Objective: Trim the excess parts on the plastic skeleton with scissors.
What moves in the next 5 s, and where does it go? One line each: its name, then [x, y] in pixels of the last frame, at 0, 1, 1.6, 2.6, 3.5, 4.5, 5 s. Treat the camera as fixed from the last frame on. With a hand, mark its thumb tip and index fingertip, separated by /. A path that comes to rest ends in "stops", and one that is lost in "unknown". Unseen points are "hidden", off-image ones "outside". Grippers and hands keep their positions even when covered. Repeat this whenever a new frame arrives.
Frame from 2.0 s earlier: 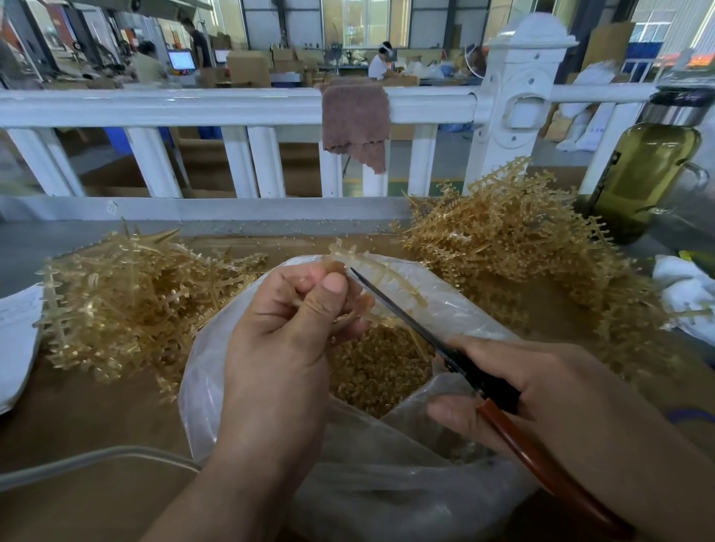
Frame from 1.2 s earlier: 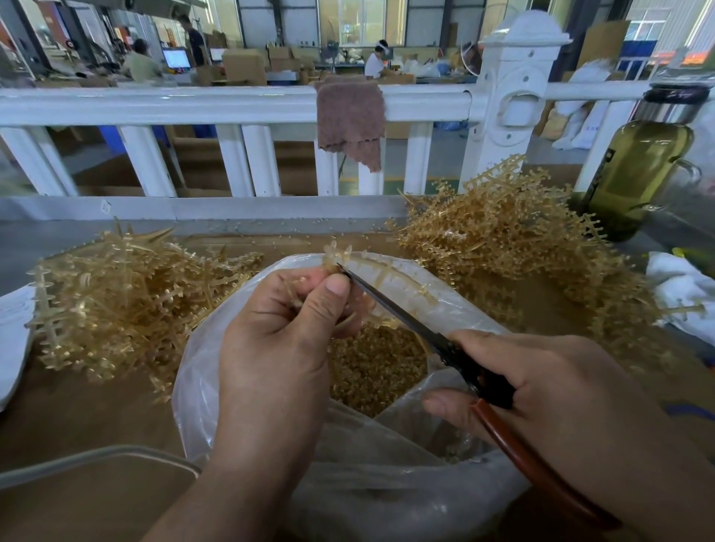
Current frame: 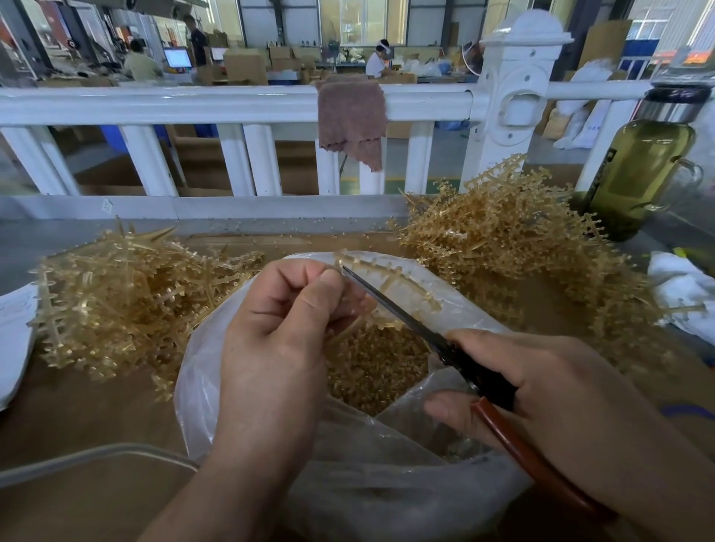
red-handled scissors: [469, 370] [473, 370] [465, 373] [572, 293] [473, 363] [463, 379] [463, 373]
amber plastic skeleton: [374, 285] [388, 292] [382, 302] [467, 312] [327, 241] [331, 252] [335, 250]
left hand: [336, 272]/[350, 289] [345, 280]/[363, 291] [341, 283]/[361, 299] [456, 357]/[459, 350] [311, 263]/[319, 272] [316, 272]/[322, 290] [323, 273]/[330, 286]
right hand: [428, 402]/[446, 382] [435, 398]/[480, 398] [426, 393]/[467, 393] [512, 301]/[515, 267] [441, 405]/[425, 352] [425, 408]/[447, 383] [426, 404]/[455, 391]

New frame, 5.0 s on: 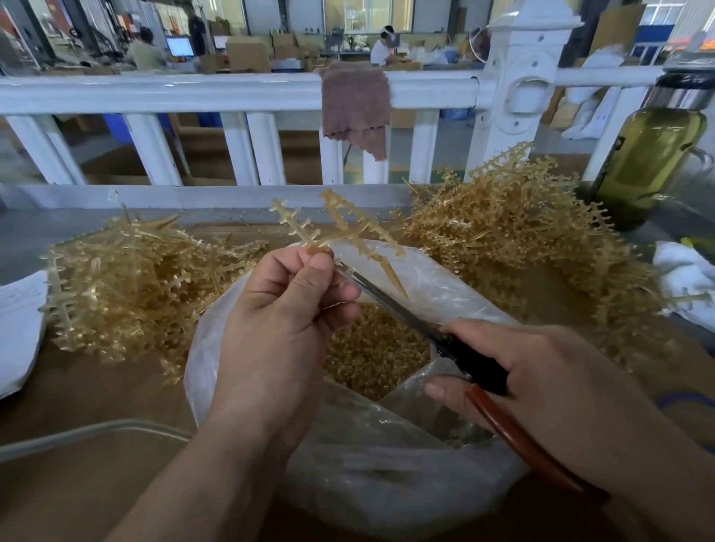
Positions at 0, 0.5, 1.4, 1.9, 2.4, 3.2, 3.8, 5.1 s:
left hand: [327, 260]/[333, 272] [328, 262]/[332, 270] [323, 252]/[330, 258] [323, 256]/[329, 265] [316, 257]/[323, 267] [333, 262]/[341, 276] stops
right hand: [428, 388]/[456, 376] [428, 383]/[442, 359] [435, 387]/[462, 375] [436, 385]/[478, 382] [429, 385]/[461, 377] [429, 385]/[465, 371] [435, 383]/[461, 373] [434, 385]/[470, 378]

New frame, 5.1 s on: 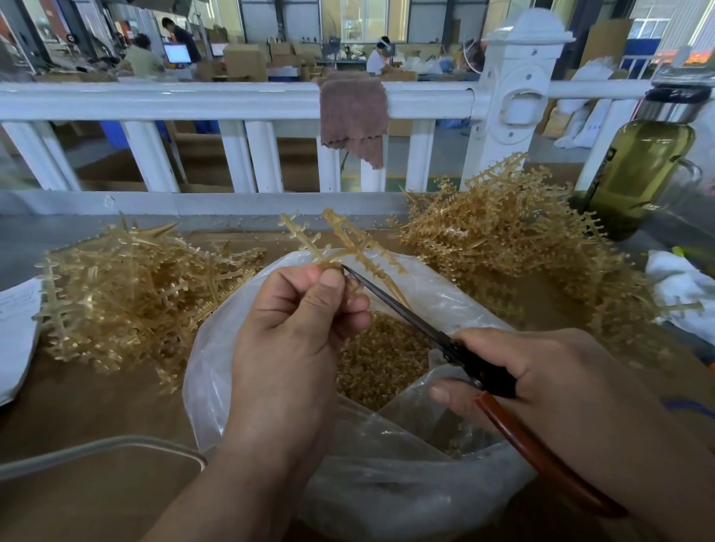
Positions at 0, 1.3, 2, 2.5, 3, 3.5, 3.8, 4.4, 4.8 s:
red-handled scissors: [474, 367] [475, 369] [480, 369] [483, 368] [471, 382] [494, 337] [521, 310] [579, 277] [585, 269]
amber plastic skeleton: [343, 253] [350, 255] [369, 294] [396, 321] [422, 341] [407, 314] [425, 305] [475, 342] [386, 306]
left hand: [338, 276]/[344, 290] [347, 284]/[352, 293] [349, 285]/[363, 288] [370, 286]/[381, 309] [398, 298]/[401, 304] [377, 306]/[384, 308] [378, 301]/[397, 300] [431, 324]/[421, 332] [368, 292]/[359, 298]
right hand: [434, 395]/[469, 388] [437, 389]/[470, 393] [451, 399]/[476, 389] [457, 386]/[444, 369] [436, 411]/[470, 398] [448, 347]/[440, 306] [464, 335]/[480, 275] [517, 305]/[520, 247] [535, 270]/[534, 236]

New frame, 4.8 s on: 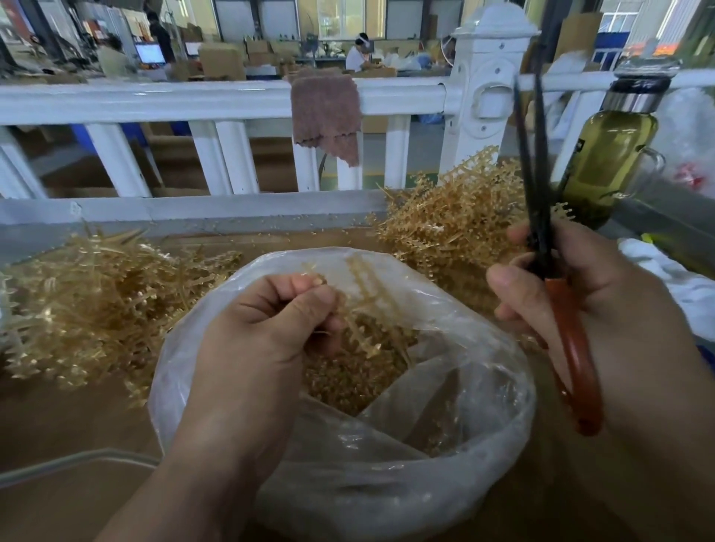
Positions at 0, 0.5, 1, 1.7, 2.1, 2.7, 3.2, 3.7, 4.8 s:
red-handled scissors: [547, 263] [449, 357] [444, 362] [447, 362] [451, 359] [447, 362] [441, 365] stops
amber plastic skeleton: [357, 307] [328, 280] [332, 289] [331, 290] [335, 289] [333, 295] [332, 301] [339, 299] [337, 298]
left hand: [339, 293]/[330, 300] [305, 272]/[306, 285] [304, 272]/[309, 287] [304, 263]/[301, 283] [299, 274]/[299, 280] [294, 274]/[298, 287] [297, 276]/[306, 292] [301, 274]/[312, 293] [304, 284]/[316, 298]
right hand: [499, 265]/[500, 231] [411, 392]/[405, 351] [407, 399]/[424, 366] [407, 393]/[422, 368] [417, 394]/[437, 375] [413, 393]/[443, 382] [405, 399]/[448, 388] [403, 392]/[442, 380] [402, 397]/[434, 377]

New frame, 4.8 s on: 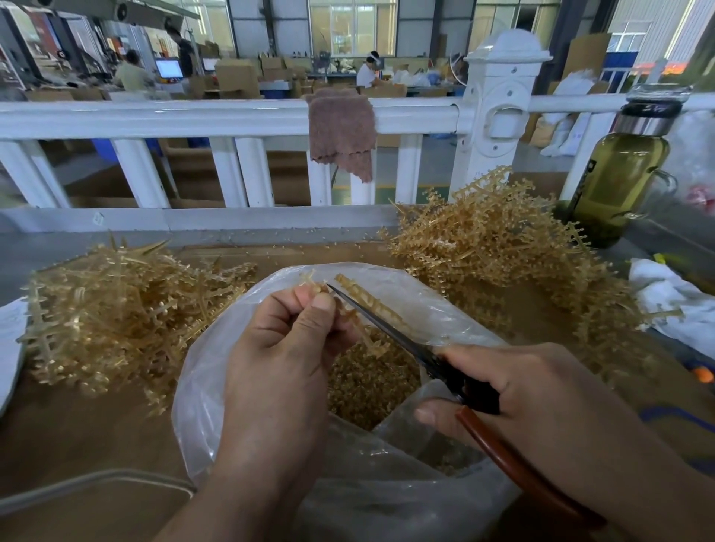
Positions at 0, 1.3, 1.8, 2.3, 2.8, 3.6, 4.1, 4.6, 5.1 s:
red-handled scissors: [456, 381] [459, 387] [461, 383] [465, 376] [466, 372] [473, 375] [478, 377] [472, 374] [514, 328]
amber plastic skeleton: [357, 313] [369, 330] [370, 342] [369, 325] [370, 335] [369, 338] [371, 338] [363, 338] [403, 336]
left hand: [326, 299]/[337, 313] [342, 307]/[355, 328] [340, 302]/[354, 322] [330, 299]/[341, 309] [343, 301]/[348, 311] [348, 303]/[349, 305] [347, 304]/[353, 300] [328, 305]/[346, 311] [326, 301]/[343, 307]
right hand: [423, 412]/[450, 393] [426, 413]/[470, 408] [424, 416]/[470, 406] [438, 413]/[451, 389] [439, 406]/[455, 385] [443, 412]/[455, 385] [450, 407]/[473, 396] [434, 403]/[452, 387] [454, 335]/[456, 293]

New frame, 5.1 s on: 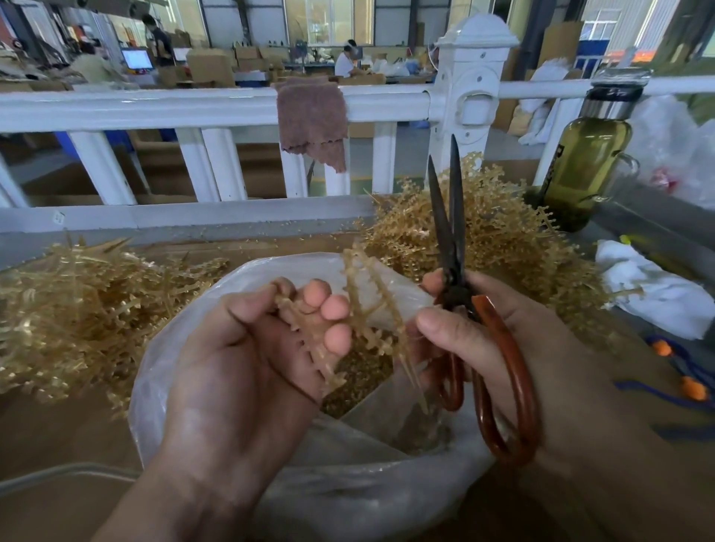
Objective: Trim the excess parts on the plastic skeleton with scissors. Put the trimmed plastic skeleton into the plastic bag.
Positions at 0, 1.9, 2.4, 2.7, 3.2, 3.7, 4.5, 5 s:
red-handled scissors: [463, 310] [503, 291] [440, 365] [455, 375] [464, 394] stops
amber plastic skeleton: hidden hidden hidden hidden hidden hidden [493, 146] [375, 290]
left hand: [284, 292]/[298, 297] [286, 277]/[294, 272] [375, 337]/[368, 362] [386, 350]/[373, 371] [397, 363]/[388, 379] [395, 360]/[384, 379] [400, 351]/[386, 321] [342, 295]/[371, 292]
right hand: [412, 321]/[418, 278] [442, 284]/[448, 268] [419, 366]/[423, 334] [426, 382]/[434, 343] [463, 314]/[458, 278] [445, 304]/[444, 298] [552, 132]/[529, 131] [423, 264]/[405, 274]

